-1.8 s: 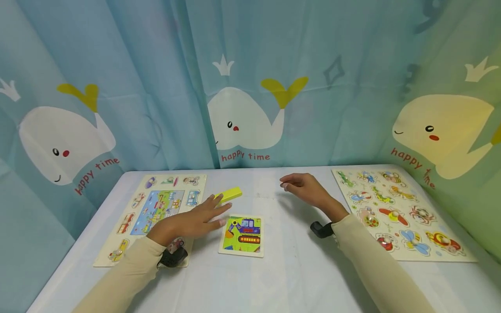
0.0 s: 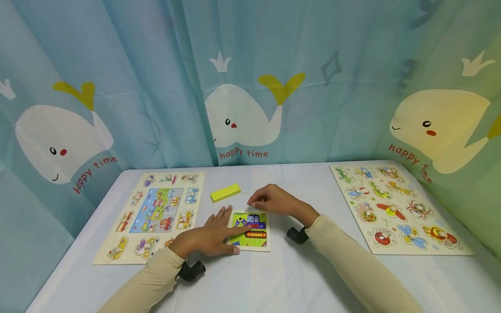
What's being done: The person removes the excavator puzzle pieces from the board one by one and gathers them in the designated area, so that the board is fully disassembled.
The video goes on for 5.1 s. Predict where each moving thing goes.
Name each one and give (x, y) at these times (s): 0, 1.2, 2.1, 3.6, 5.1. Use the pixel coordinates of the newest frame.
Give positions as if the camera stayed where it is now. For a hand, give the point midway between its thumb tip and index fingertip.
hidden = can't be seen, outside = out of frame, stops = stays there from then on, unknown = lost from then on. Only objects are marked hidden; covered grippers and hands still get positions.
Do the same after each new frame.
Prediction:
green jigsaw piece with excavator arm: (240, 218) (239, 218) (239, 217) (240, 216) (276, 206)
right hand: (260, 206) (246, 213) (249, 215) (246, 210) (283, 200)

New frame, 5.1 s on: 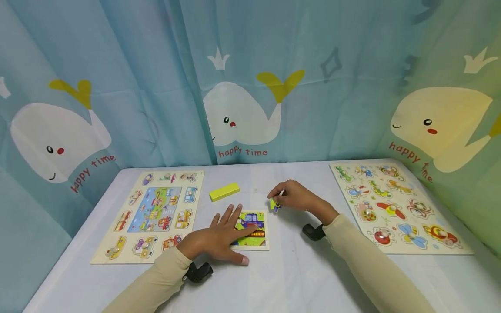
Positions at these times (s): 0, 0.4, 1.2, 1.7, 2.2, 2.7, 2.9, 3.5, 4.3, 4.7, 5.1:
right hand: (282, 199) (284, 201) (287, 202) (287, 201) (278, 200) (263, 207) (257, 211) (253, 216) (254, 217) stops

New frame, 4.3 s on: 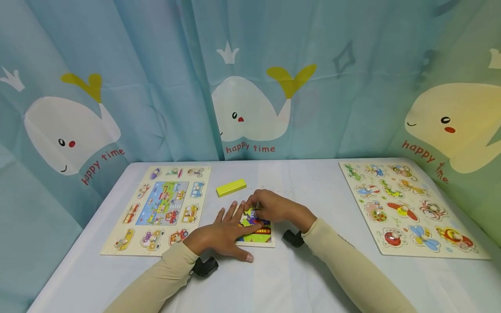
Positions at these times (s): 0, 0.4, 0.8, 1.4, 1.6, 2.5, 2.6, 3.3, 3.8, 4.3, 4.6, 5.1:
jigsaw piece with cab window: (251, 214) (252, 213) (254, 211) (259, 207) (260, 206) (265, 204) (268, 203) (288, 202) (299, 203) stops
right hand: (261, 214) (261, 211) (264, 212) (269, 207) (269, 207) (276, 200) (278, 200) (298, 197) (308, 200) stops

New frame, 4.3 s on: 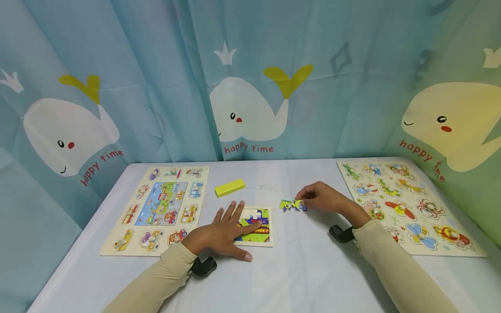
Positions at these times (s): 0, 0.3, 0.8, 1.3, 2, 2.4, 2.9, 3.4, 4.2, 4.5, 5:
right hand: (309, 202) (310, 203) (309, 202) (309, 202) (293, 194) (281, 203) (272, 209) (272, 212) (271, 214) (271, 212) (271, 209)

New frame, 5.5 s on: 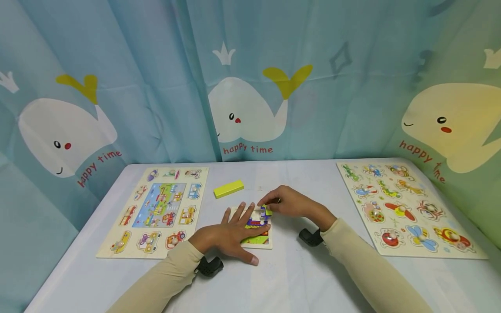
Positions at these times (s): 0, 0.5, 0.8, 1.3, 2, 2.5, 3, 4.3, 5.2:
green and purple corner jigsaw piece: (265, 210) (281, 208) (292, 206) (305, 205) (316, 206) stops
right hand: (273, 207) (288, 204) (299, 201) (314, 201) (326, 203) (325, 203) (324, 204) (308, 197) (264, 206)

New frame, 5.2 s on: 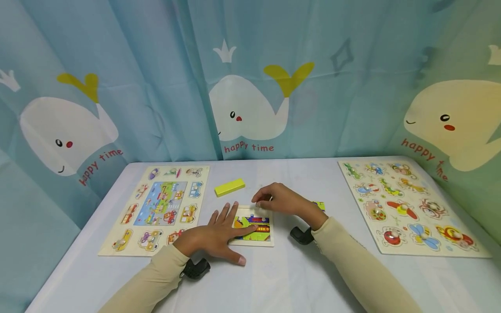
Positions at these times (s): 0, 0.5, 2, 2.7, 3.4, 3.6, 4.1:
jigsaw piece with orange bucket: (240, 223) (240, 223) (242, 223) (242, 221) (262, 211) (271, 211) (281, 213)
right hand: (265, 204) (254, 214) (252, 216) (252, 214) (273, 206) (283, 206) (293, 209)

